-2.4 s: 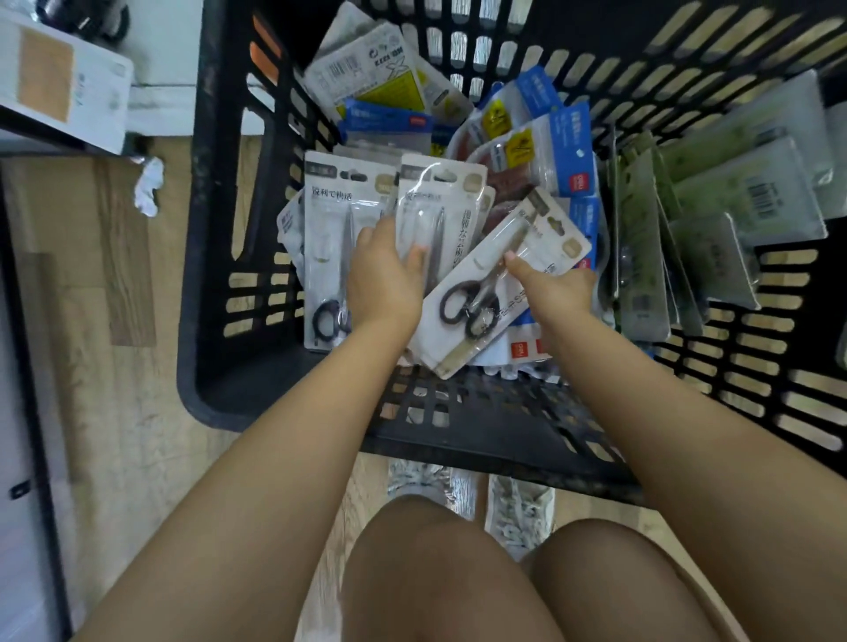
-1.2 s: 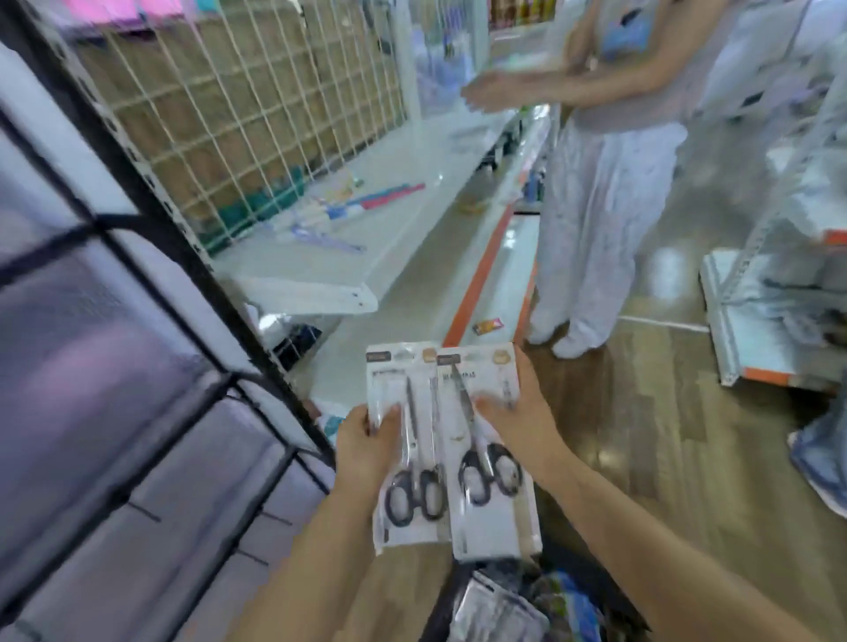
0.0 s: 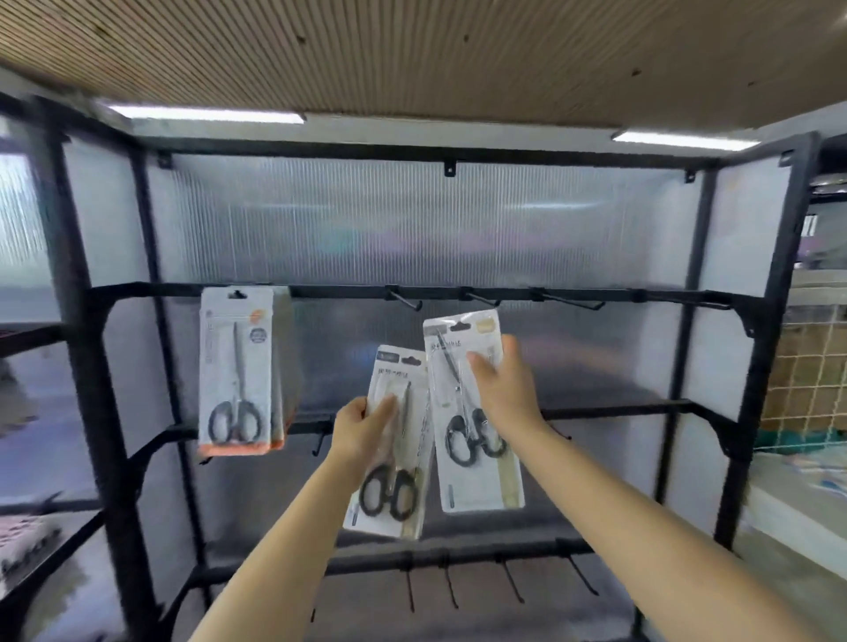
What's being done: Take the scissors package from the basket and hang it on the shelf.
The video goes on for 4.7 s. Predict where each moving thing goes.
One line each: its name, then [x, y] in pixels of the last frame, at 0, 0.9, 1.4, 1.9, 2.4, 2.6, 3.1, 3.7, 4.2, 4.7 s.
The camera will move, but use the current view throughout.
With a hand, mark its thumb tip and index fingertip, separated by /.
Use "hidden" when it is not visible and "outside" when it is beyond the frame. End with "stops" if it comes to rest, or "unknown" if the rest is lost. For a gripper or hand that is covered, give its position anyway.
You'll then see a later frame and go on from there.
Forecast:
white pack of black-handled scissors: [472, 410] [434, 387] [420, 368] [405, 353] [401, 346] [382, 343] stops
white pack of black-handled scissors: [393, 443] [341, 415] [340, 406] [333, 404] [343, 413] [374, 426] [440, 413] [427, 376] [419, 376] [405, 362]
left hand: [391, 397]/[376, 419] [327, 373]/[308, 400] [326, 366]/[307, 393] [322, 363]/[300, 389] [333, 372]/[313, 396] [364, 383]/[345, 408] [429, 389]/[422, 405] [399, 406]/[390, 408] [401, 405]/[388, 401] [390, 394]/[381, 397]
right hand: [475, 350]/[485, 347] [440, 330]/[444, 324] [428, 325]/[431, 331] [413, 315]/[418, 324] [414, 321]/[420, 319] [418, 317]/[420, 324] [451, 331]/[451, 336] [442, 289]/[440, 294] [431, 294]/[431, 301] [428, 294]/[426, 293]

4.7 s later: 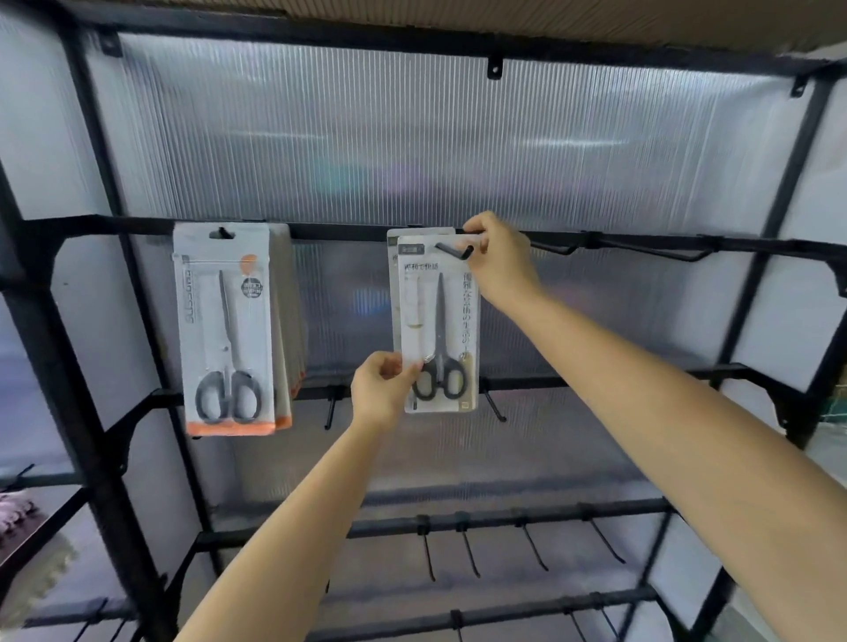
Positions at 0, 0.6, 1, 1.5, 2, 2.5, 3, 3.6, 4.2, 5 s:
white pack of black-handled scissors: [438, 323] [419, 297] [410, 295] stops
left hand: [417, 360]/[406, 363] [400, 328]/[390, 333] [389, 330]/[380, 331] [595, 482]/[581, 440] outside outside outside outside outside outside
right hand: [469, 237]/[464, 235] [448, 240]/[445, 233] [459, 271]/[463, 249] [650, 489]/[673, 434] outside outside outside outside outside outside

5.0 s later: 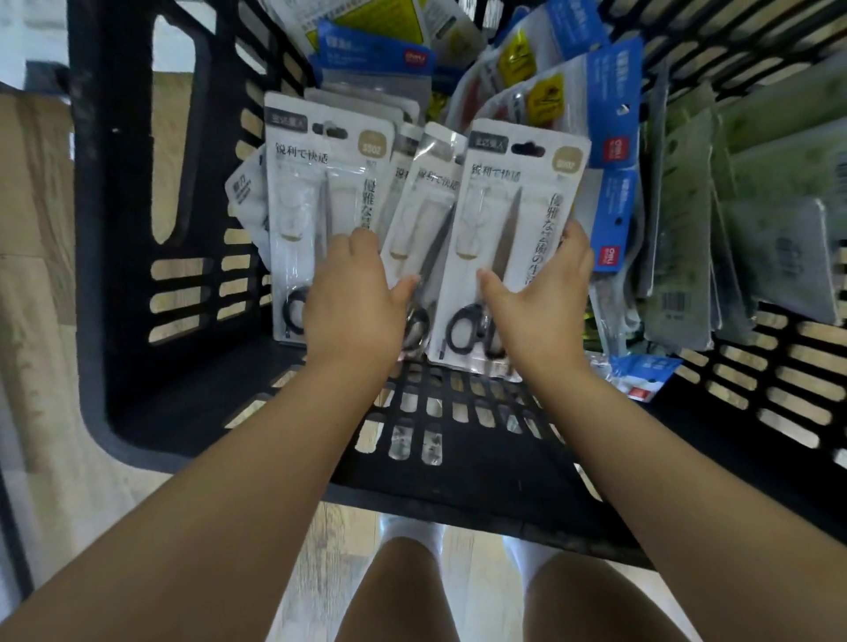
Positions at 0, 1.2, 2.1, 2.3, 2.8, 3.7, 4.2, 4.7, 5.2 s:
white pack of black-handled scissors: [508, 246] [670, 166] hidden hidden hidden hidden hidden hidden hidden
white pack of black-handled scissors: [326, 222] [328, 243] hidden hidden hidden hidden hidden hidden hidden
left hand: [411, 262]/[371, 248] [266, 153]/[265, 133] unknown
right hand: [486, 266]/[559, 211] [547, 166]/outside unknown

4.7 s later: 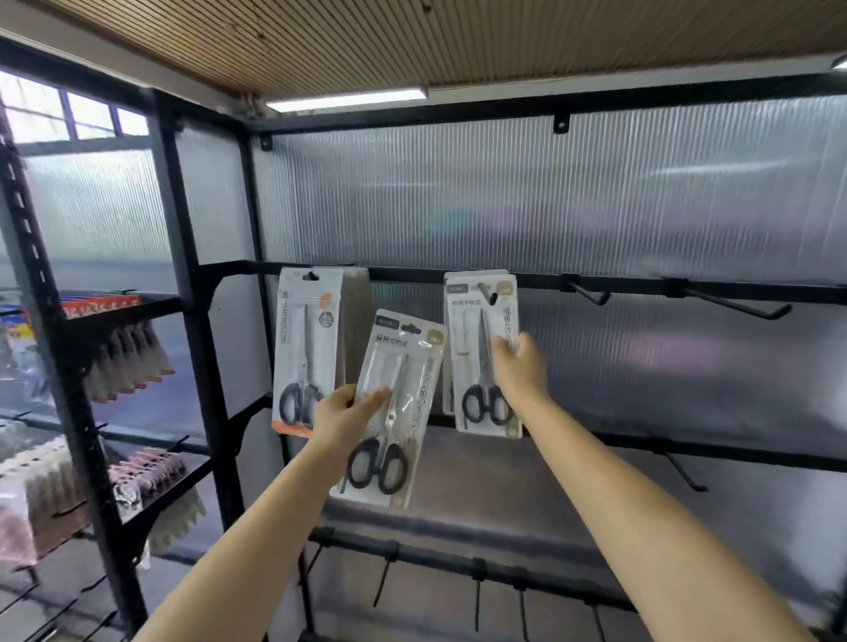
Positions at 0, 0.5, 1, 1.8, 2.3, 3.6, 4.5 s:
white pack of black-handled scissors: [484, 355] [480, 346] [439, 347] [439, 347] [439, 347] hidden hidden
white pack of black-handled scissors: [390, 408] [399, 404] [437, 449] [477, 396] [488, 383] [476, 341] [466, 343]
left hand: [388, 386]/[360, 409] [396, 382]/[379, 404] [436, 426]/[431, 440] [457, 405]/[445, 413] [467, 395]/[457, 403] [458, 353]/[445, 360] [457, 369]/[455, 367]
right hand: [500, 337]/[499, 349] [494, 332]/[502, 344] [494, 355]/[502, 348] [507, 295]/[517, 300] [525, 286]/[530, 291] [504, 279]/[510, 281] [522, 377]/[543, 354]

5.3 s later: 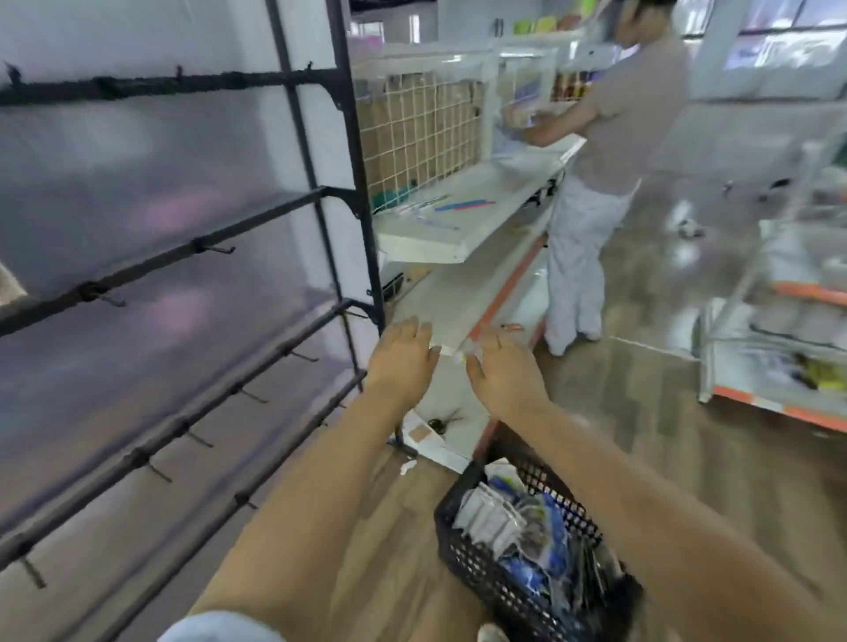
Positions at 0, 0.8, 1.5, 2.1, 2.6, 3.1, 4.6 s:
white pack of black-handled scissors: hidden hidden [492, 544] [492, 544] [495, 543] [498, 542] [535, 574]
white pack of black-handled scissors: hidden hidden hidden [487, 524] [487, 524] [490, 524] [512, 524]
left hand: [434, 340]/[423, 315] [522, 483]/[528, 458] [493, 509]/[494, 491] [498, 509]/[491, 493] [500, 509]/[501, 489] [508, 506]/[503, 493] [522, 508]/[519, 506]
right hand: [471, 356]/[485, 332] [610, 483]/[622, 464] [516, 522]/[523, 502] [505, 525]/[518, 505] [508, 527]/[519, 510] [510, 523]/[519, 510] [546, 538]/[543, 531]

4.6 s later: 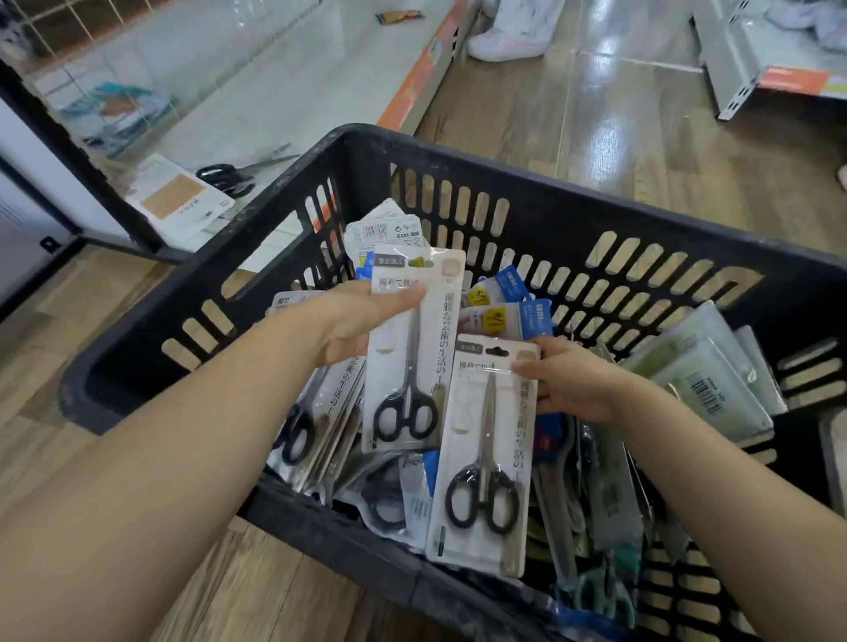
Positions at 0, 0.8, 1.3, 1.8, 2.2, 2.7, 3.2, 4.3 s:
white pack of black-handled scissors: [486, 453] [487, 392] outside hidden hidden hidden hidden hidden
white pack of black-handled scissors: [412, 348] [393, 319] outside hidden hidden hidden hidden hidden
left hand: [439, 293]/[431, 300] [386, 259]/[392, 265] outside unknown
right hand: [509, 366]/[500, 352] [498, 285]/[483, 285] outside unknown

